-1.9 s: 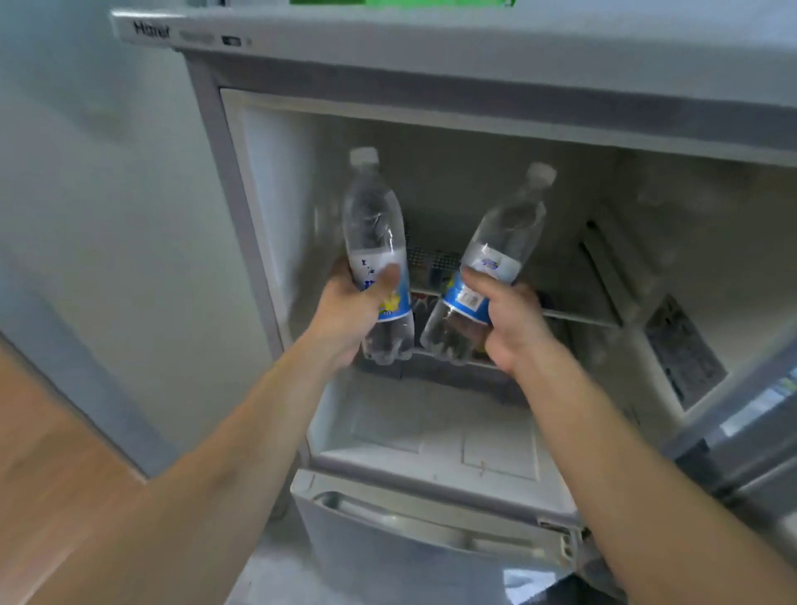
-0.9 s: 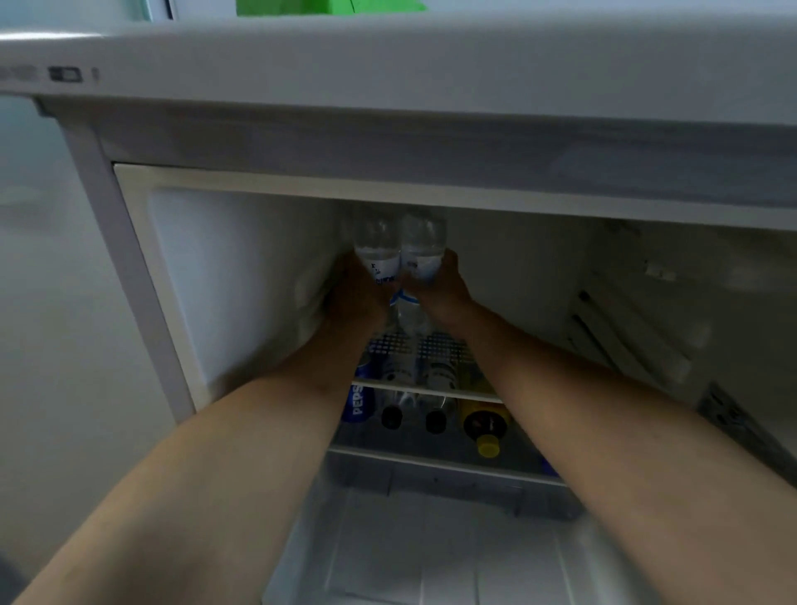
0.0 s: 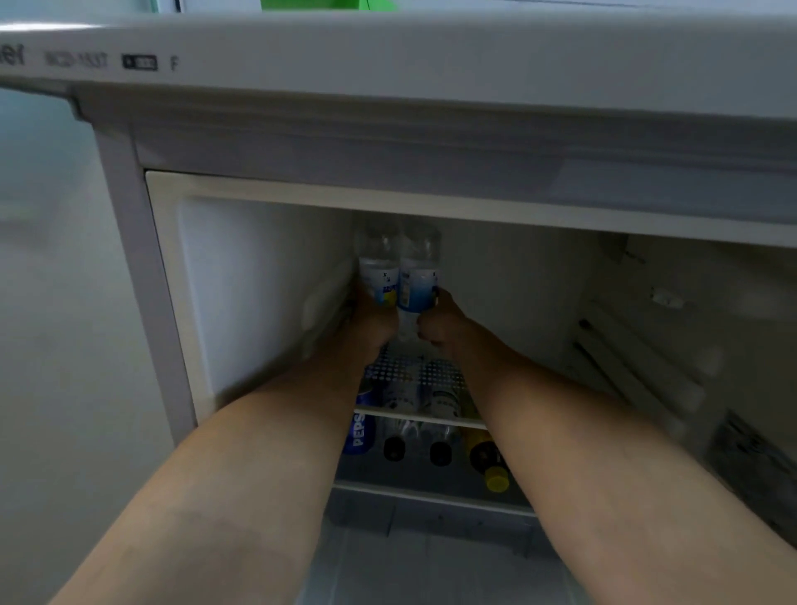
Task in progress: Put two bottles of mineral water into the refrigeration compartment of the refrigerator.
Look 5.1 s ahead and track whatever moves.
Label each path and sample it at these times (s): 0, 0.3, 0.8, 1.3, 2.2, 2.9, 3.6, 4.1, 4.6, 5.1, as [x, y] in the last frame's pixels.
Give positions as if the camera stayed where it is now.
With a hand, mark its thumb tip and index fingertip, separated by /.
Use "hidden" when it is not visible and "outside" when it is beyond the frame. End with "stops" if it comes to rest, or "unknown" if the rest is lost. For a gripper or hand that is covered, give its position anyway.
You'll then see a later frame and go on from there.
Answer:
left hand: [393, 301]/[387, 285] [399, 316]/[396, 299] [374, 313]/[376, 320] [500, 487]/[521, 506] outside unknown
right hand: [422, 322]/[424, 313] [409, 319]/[414, 317] [450, 323]/[455, 315] [605, 520]/[600, 536] unknown

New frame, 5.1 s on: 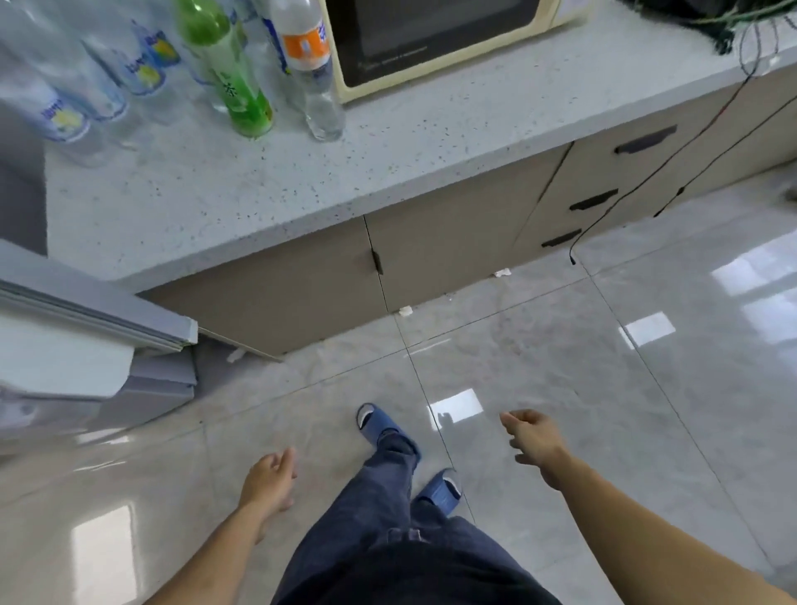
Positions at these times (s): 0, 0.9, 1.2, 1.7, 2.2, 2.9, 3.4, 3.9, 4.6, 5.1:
clear water bottle with blue-white label: [44, 106] [44, 106] [44, 106] [44, 106] [66, 126] [118, 158] [138, 182] [157, 206] [240, 284] [238, 482]
clear water bottle with blue-white label: [85, 81] [85, 81] [85, 81] [85, 81] [91, 93] [183, 126] [200, 129] [249, 158] [296, 201] [282, 363]
left hand: [289, 449]/[294, 470] [263, 291]/[272, 297] [192, 206]/[209, 219] [4, 66]/outside outside [28, 42]/outside [141, 126]/[77, 133] [140, 157]/[115, 160] [176, 244]/[233, 221] [171, 502]/[225, 445]
right hand: [501, 413]/[504, 423] [393, 269]/[396, 273] [292, 204]/[296, 212] [49, 12]/outside outside [98, 34]/[86, 7] [157, 126]/[165, 81] [193, 137]/[198, 114] [257, 105]/[249, 179] [218, 341]/[239, 392]

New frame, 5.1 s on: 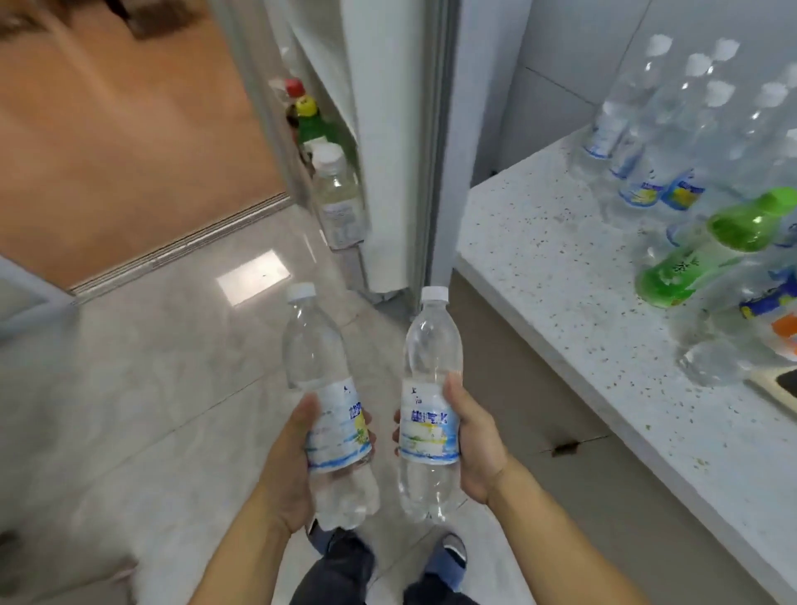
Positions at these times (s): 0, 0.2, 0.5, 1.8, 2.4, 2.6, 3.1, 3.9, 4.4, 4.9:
clear water bottle with blue-white label: [327, 409] [219, 429] [80, 437] [33, 164] [142, 65] [178, 50] outside outside outside outside
clear water bottle with blue-white label: [431, 407] [337, 404] [204, 391] [114, 157] [183, 95] [214, 72] outside outside outside outside
left hand: [312, 398]/[359, 414] [208, 419]/[256, 427] [62, 422]/[115, 422] [29, 149]/[63, 175] [141, 51]/[166, 82] [179, 38]/[200, 70] outside/[265, 1] outside outside outside
right hand: [441, 380]/[401, 402] [323, 382]/[318, 394] [165, 370]/[197, 385] [101, 137]/[116, 160] [180, 74]/[195, 101] [213, 54]/[224, 77] outside/[277, 4] outside outside outside

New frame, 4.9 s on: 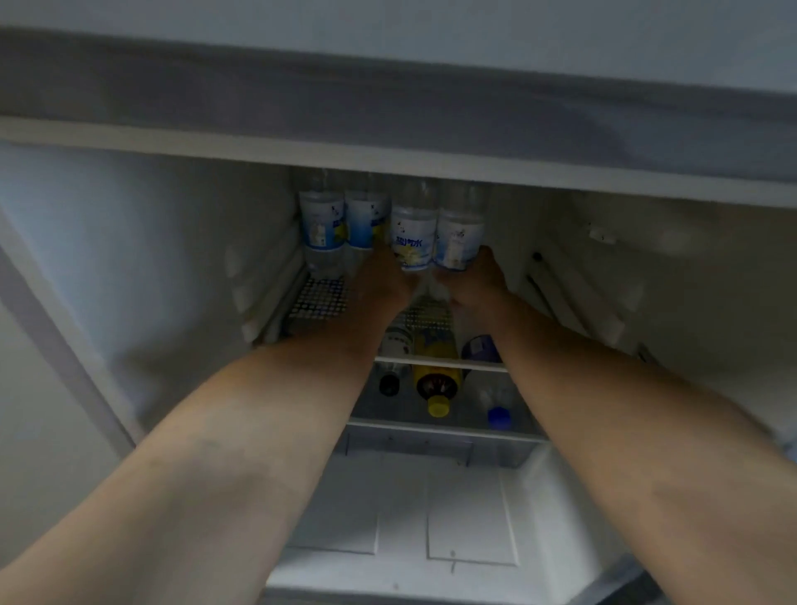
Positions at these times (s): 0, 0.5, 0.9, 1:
left hand: [421, 271]/[390, 241] [406, 283]/[382, 253] [411, 282]/[406, 255] [405, 288]/[404, 262]
right hand: [430, 265]/[458, 252] [443, 270]/[449, 261] [441, 269]/[448, 266] [444, 270]/[465, 267]

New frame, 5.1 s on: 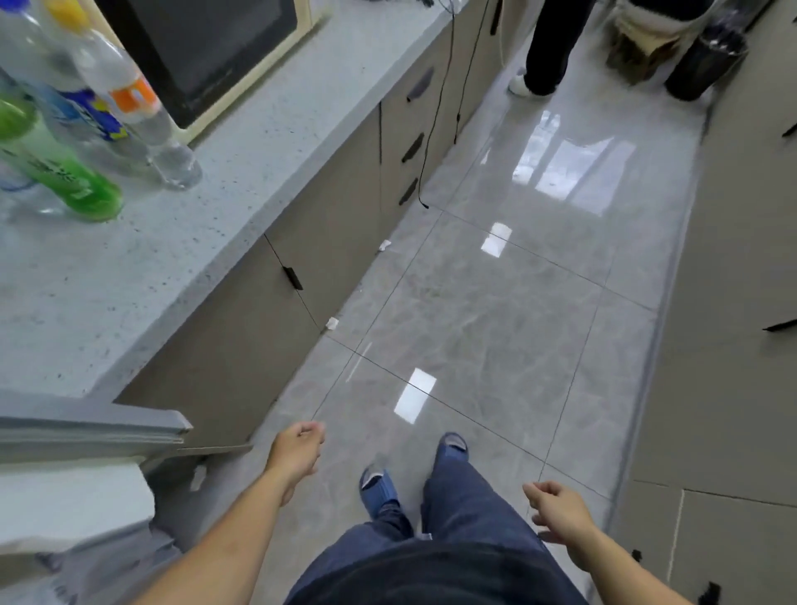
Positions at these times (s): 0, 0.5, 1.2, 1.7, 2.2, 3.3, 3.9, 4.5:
clear water bottle with blue-white label: hidden outside outside outside outside outside [21, 318] [221, 341]
clear water bottle with blue-white label: hidden outside outside outside outside [5, 205] [59, 212] [208, 235]
left hand: [319, 429]/[324, 437] [287, 429]/[289, 435] [86, 262]/[82, 257] outside outside outside [37, 269]/outside [179, 280]/[211, 300]
right hand: [525, 491]/[528, 503] [460, 310]/[465, 317] [127, 211]/[126, 211] outside outside [27, 235]/outside [72, 240]/[54, 221] [188, 211]/[207, 267]

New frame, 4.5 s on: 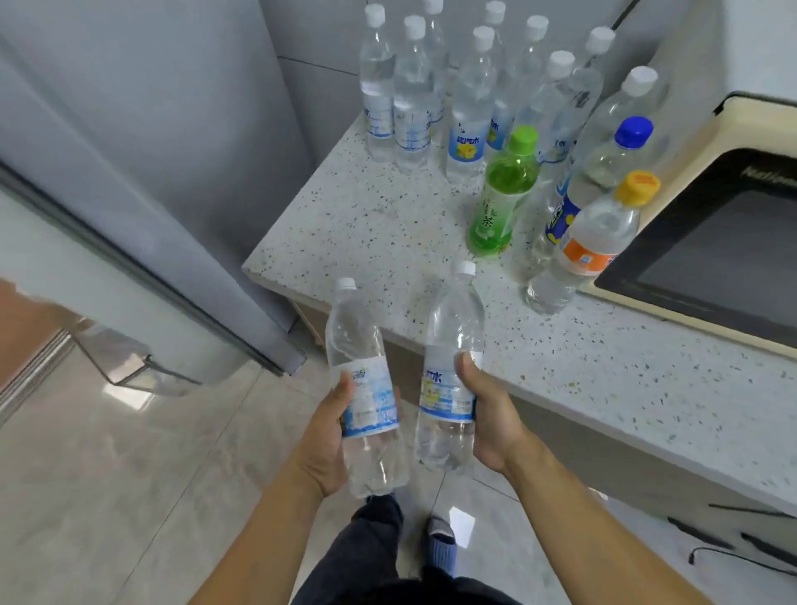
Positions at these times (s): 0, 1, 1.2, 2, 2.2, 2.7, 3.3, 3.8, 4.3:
clear water bottle with blue-white label: [365, 390] outside outside outside outside outside outside outside outside
clear water bottle with blue-white label: [451, 368] [79, 577] outside outside outside outside outside outside outside
left hand: [363, 382]/[387, 384] outside outside outside outside outside outside outside outside
right hand: [452, 358]/[422, 371] outside/[64, 589] outside outside outside outside outside outside outside

